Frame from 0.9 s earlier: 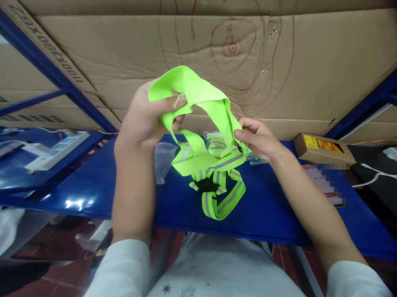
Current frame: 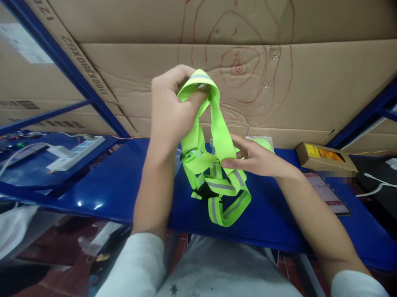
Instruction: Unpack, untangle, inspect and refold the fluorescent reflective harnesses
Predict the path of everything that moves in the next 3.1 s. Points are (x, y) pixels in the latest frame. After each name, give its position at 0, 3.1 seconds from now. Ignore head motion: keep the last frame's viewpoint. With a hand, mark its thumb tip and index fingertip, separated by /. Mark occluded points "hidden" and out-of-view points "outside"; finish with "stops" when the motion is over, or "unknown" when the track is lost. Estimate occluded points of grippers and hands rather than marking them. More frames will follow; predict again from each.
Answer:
fluorescent reflective harness: (212, 157) (226, 139)
left hand: (208, 90)/(213, 92) (169, 121)/(182, 118)
right hand: (219, 167)/(212, 144) (310, 148)/(305, 144)

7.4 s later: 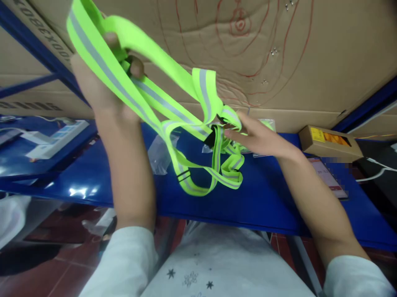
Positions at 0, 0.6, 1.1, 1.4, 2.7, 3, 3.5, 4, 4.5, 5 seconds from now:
fluorescent reflective harness: (183, 120) (208, 117) (237, 149) (250, 157) (230, 156) (226, 161) (208, 163) (206, 166) (208, 167) (208, 163)
right hand: (224, 134)/(219, 126) (262, 93)/(256, 103) (260, 102)/(263, 104) (266, 91)/(270, 101) (244, 143)/(250, 147) (235, 140)/(243, 145) (236, 161)/(236, 162) (237, 165)/(246, 169) (236, 169)/(240, 169) (241, 169)/(240, 156)

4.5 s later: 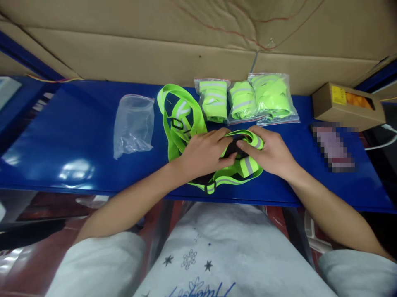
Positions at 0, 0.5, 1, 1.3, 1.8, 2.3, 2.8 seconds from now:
fluorescent reflective harness: (202, 140) (202, 135) (199, 141) (206, 142) (213, 138) (211, 142) (212, 144)
left hand: (233, 154)/(229, 142) (227, 155)/(219, 138) (226, 162)/(223, 147) (224, 159)/(229, 141) (229, 165)/(237, 143) (221, 155)/(225, 137) (220, 142)/(218, 141)
right hand: (238, 142)/(243, 143) (245, 143)/(246, 125) (238, 154)/(234, 147) (238, 156)/(237, 151) (242, 154)/(242, 148) (254, 153)/(247, 145) (349, 120)/(337, 117)

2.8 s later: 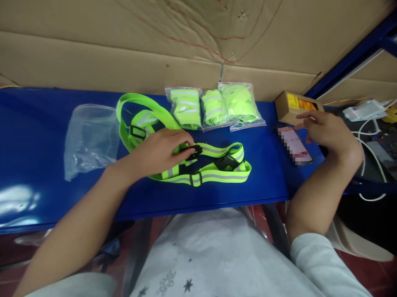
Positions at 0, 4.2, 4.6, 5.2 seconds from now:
fluorescent reflective harness: (186, 153) (171, 153) (180, 157) (211, 158)
left hand: (193, 150)/(192, 149) (41, 169)/(40, 160) (38, 165)/(45, 163) (164, 175)/(167, 165)

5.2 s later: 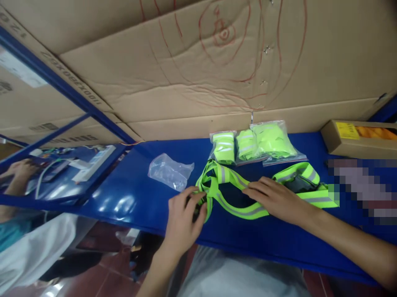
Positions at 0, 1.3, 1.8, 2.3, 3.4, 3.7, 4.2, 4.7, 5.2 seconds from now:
fluorescent reflective harness: (242, 191) hidden hidden (243, 209) (234, 195) (240, 202) (273, 244) (272, 248) (269, 248)
small bagged folded harness: (223, 148) (223, 148) (223, 148) (223, 148) (223, 148) (223, 148) (193, 148) (163, 148) (147, 150)
rolled harness in plastic bag: (247, 144) (247, 144) (247, 144) (247, 144) (247, 144) (247, 144) (209, 146) (175, 145) (159, 147)
large bagged folded harness: (275, 141) (275, 141) (275, 141) (275, 141) (275, 141) (275, 141) (228, 143) (191, 143) (172, 145)

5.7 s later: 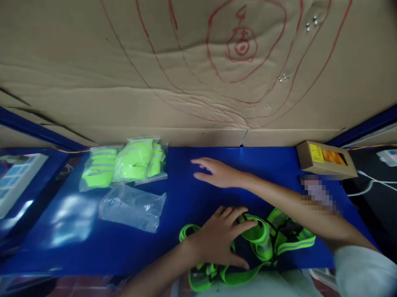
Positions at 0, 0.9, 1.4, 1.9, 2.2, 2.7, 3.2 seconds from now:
fluorescent reflective harness: (254, 242) (220, 189) (217, 193) (224, 194) (223, 191) (238, 187) (244, 189)
left hand: (249, 261)/(254, 223) (202, 177)/(196, 163) (197, 171)/(194, 165) (193, 165)/(192, 163) (187, 163)/(185, 159) (209, 155)/(210, 154) unknown
right hand: (194, 175)/(189, 162) (263, 172)/(262, 162) (266, 172)/(263, 164) (283, 165)/(278, 161) (296, 161)/(288, 161) (255, 154)/(257, 151) (260, 147)/(262, 144)

